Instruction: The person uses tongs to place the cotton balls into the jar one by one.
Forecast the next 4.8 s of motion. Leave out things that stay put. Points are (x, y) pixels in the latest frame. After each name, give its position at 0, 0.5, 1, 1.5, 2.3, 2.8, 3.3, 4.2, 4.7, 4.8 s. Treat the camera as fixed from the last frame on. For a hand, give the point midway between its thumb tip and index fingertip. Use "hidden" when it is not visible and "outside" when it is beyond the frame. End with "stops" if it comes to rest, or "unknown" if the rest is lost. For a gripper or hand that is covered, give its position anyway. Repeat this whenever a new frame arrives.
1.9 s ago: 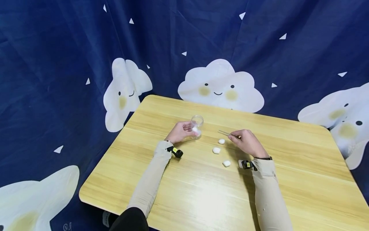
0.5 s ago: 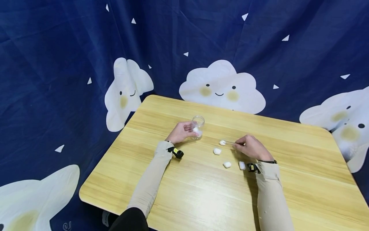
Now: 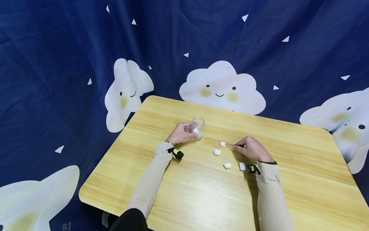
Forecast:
metal tweezers: (232, 144) (231, 144) (232, 143) (231, 143) (230, 140) (230, 136) (229, 129) (222, 123) (217, 121) (216, 120)
white cotton ball: (223, 144) (223, 144) (222, 143) (221, 142) (220, 139) (221, 135) (219, 127) (212, 121) (207, 120) (206, 120)
right hand: (233, 149) (233, 148) (233, 147) (232, 147) (232, 143) (232, 139) (231, 132) (224, 126) (218, 124) (217, 123)

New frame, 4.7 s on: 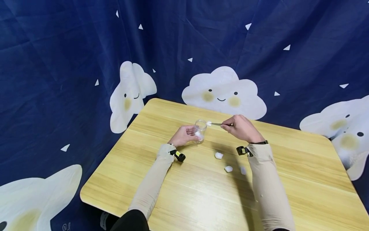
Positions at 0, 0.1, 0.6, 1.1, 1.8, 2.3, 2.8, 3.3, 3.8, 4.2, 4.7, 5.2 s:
metal tweezers: (219, 124) (218, 124) (213, 124) (211, 125) (210, 126) (210, 126) (211, 125) (214, 127) (220, 129) (224, 133) (227, 139) (228, 144)
white cotton ball: (209, 123) (208, 123) (203, 123) (201, 125) (200, 126) hidden hidden hidden hidden hidden hidden hidden
right hand: (220, 127) (219, 126) (214, 126) (211, 129) (210, 129) (209, 130) (211, 129) (214, 129) (219, 134) (225, 139) (228, 146) (229, 150)

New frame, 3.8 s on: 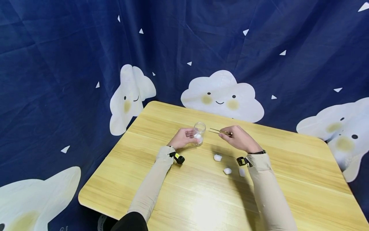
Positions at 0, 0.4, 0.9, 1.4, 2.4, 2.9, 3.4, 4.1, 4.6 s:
metal tweezers: (219, 132) (223, 135) (226, 142) (227, 147) (229, 157) stops
right hand: (218, 136) (223, 141) (226, 148) (228, 152) (229, 162) (229, 164) (228, 165) (228, 164) (229, 162)

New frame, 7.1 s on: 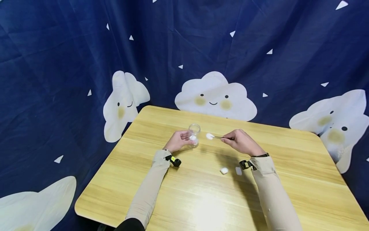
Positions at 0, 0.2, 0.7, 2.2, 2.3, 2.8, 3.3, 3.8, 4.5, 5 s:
metal tweezers: (220, 137) (220, 135) (217, 130) (206, 128) (206, 128) (205, 130) (205, 129) (206, 130) (215, 132) (224, 137)
white cotton ball: (210, 136) (209, 135) (207, 130) (196, 128) (196, 128) (195, 129) (195, 129) hidden hidden hidden
right hand: (220, 141) (220, 140) (218, 136) (206, 133) (206, 133) (205, 133) (205, 134) (206, 135) (215, 137) (226, 143)

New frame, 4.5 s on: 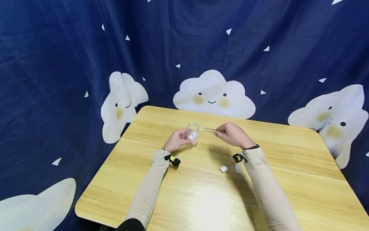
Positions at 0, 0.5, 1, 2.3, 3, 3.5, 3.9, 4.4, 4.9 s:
metal tweezers: (213, 130) (223, 135) (230, 142) (249, 167) (248, 172) stops
right hand: (214, 135) (225, 142) (231, 148) (250, 172) (249, 178) stops

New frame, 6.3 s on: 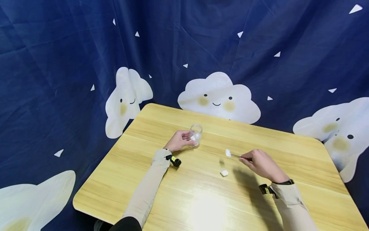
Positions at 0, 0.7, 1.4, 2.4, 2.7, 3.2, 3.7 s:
metal tweezers: (239, 157) (224, 135) (210, 128) (204, 130) (205, 130) (214, 134) (225, 147)
white cotton ball: (228, 153) (215, 133) (200, 126) (194, 130) (193, 137) hidden hidden
right hand: (239, 161) (225, 140) (210, 132) (204, 135) (206, 136) (219, 141) (229, 155)

